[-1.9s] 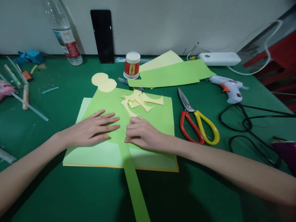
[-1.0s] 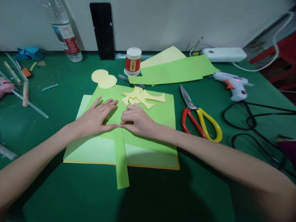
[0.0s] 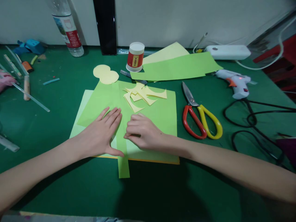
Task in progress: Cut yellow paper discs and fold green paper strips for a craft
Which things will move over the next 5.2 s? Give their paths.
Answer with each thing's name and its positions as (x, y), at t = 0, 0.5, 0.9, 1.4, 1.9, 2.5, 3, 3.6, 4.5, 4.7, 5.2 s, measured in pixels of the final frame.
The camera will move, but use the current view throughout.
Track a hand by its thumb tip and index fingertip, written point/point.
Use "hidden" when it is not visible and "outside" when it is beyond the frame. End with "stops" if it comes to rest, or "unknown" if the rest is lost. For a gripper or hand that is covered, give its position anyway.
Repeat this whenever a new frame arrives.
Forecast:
long folded green paper strip: (120, 127) (120, 127) (121, 126) (121, 126) (120, 126) (119, 126) (116, 136) (124, 131) (143, 123) (132, 110) (117, 94)
left hand: (125, 157)/(123, 116) (125, 158)/(123, 116) (126, 168)/(127, 128) (125, 173)/(127, 128) (125, 172)/(126, 127) (125, 173)/(126, 127) (119, 144)/(122, 133) (121, 130)/(122, 131) (146, 120)/(145, 120) (132, 115)/(135, 113) (120, 99)/(123, 101)
right hand: (124, 135)/(130, 140) (129, 161)/(133, 167) (128, 151)/(135, 159) (132, 171)/(135, 180) (132, 176)/(137, 185) (131, 156)/(135, 163) (127, 148)/(130, 137) (134, 128)/(133, 133) (166, 99)/(162, 114) (186, 86)/(183, 97) (250, 57)/(223, 53)

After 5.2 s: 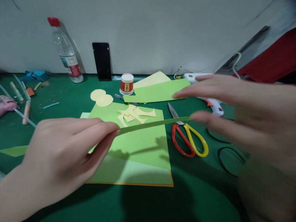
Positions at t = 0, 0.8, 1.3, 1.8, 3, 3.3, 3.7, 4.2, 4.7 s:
long folded green paper strip: (110, 133) (141, 142) (158, 126) (159, 121) (191, 116) (161, 137) (186, 135) (184, 132) (164, 132)
left hand: (112, 137)/(115, 136) (136, 144)/(140, 141) (123, 123)/(124, 127) (123, 124)/(123, 128) (111, 108)/(113, 109) (136, 137)/(138, 136) (122, 124)/(124, 126) (132, 127)/(132, 124) (137, 135)/(136, 138)
right hand: (190, 113)/(180, 103) (152, 140)/(149, 146) unknown

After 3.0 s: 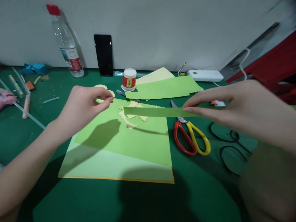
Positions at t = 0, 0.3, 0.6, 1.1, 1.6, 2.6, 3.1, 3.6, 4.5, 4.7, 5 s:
long folded green paper strip: (198, 112) (165, 134) (192, 132) (190, 129) (169, 129) (132, 94) (142, 108) (157, 107) (135, 108) (135, 105) (134, 111)
left hand: (113, 103)/(115, 104) (139, 133)/(141, 132) (125, 120)/(126, 122) (135, 123)/(134, 119) (140, 131)/(138, 134) (100, 100)/(95, 100) (131, 111)/(130, 115) (140, 122)/(141, 119) (122, 116)/(112, 119) (115, 116)/(107, 117) (121, 118)/(113, 120)
right hand: (183, 110)/(181, 115) (147, 130)/(143, 135) (162, 123)/(160, 132) (163, 123)/(158, 129) (145, 129)/(142, 133) (191, 94)/(192, 96) (146, 110)/(136, 97) (140, 121)/(138, 115) (183, 81)/(185, 81) (203, 72)/(203, 75) (178, 88)/(174, 91)

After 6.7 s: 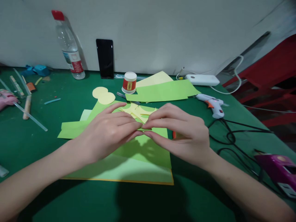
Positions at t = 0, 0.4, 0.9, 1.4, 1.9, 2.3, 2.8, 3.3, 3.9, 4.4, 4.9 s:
long folded green paper strip: (127, 129) (129, 122) (128, 121) (139, 127) (148, 128) (173, 138) (202, 135) (182, 143) (184, 135) (146, 133) (124, 122)
left hand: (142, 133)/(139, 130) (129, 124)/(126, 132) (126, 123)/(118, 134) (125, 128)/(118, 138) (128, 127)/(126, 133) (140, 132)/(142, 132) (118, 108)/(118, 110) (142, 135)/(144, 135) (125, 112)/(128, 112) (135, 132)/(131, 139) unknown
right hand: (145, 130)/(143, 134) (166, 109)/(170, 116) (190, 91)/(188, 93) (162, 125)/(165, 129) (151, 127)/(147, 133) (145, 132)/(142, 137) (162, 124)/(163, 133) (147, 134)/(144, 139) (150, 124)/(148, 129) (140, 130)/(138, 133) (148, 118)/(148, 121)

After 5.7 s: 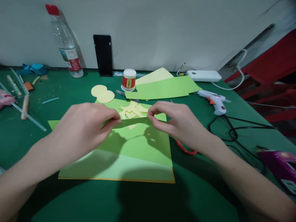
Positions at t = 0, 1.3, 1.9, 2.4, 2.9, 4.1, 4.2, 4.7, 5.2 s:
long folded green paper strip: (121, 123) (131, 131) (134, 135) (132, 124) (133, 132) (114, 125) (113, 125) (132, 132) (158, 125)
left hand: (117, 122)/(115, 126) (127, 129)/(122, 136) (131, 132)/(129, 139) (125, 126)/(121, 131) (132, 131)/(129, 137) unknown
right hand: (151, 118)/(150, 123) (151, 128)/(149, 133) (141, 133)/(138, 138) (158, 119)/(157, 123) (143, 128)/(141, 132) (166, 102)/(161, 105) (161, 102)/(154, 102) (143, 130)/(141, 135) (163, 124)/(165, 132)

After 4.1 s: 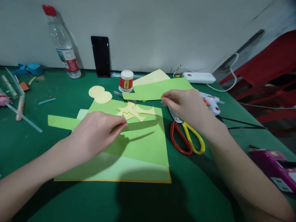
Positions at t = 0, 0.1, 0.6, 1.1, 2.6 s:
long folded green paper strip: (111, 126) (110, 126) (129, 132) (155, 125) (137, 118)
right hand: (162, 103)/(157, 106) (157, 103)/(151, 103) (140, 131)/(138, 136) (159, 124)/(161, 132) (138, 111)/(139, 117)

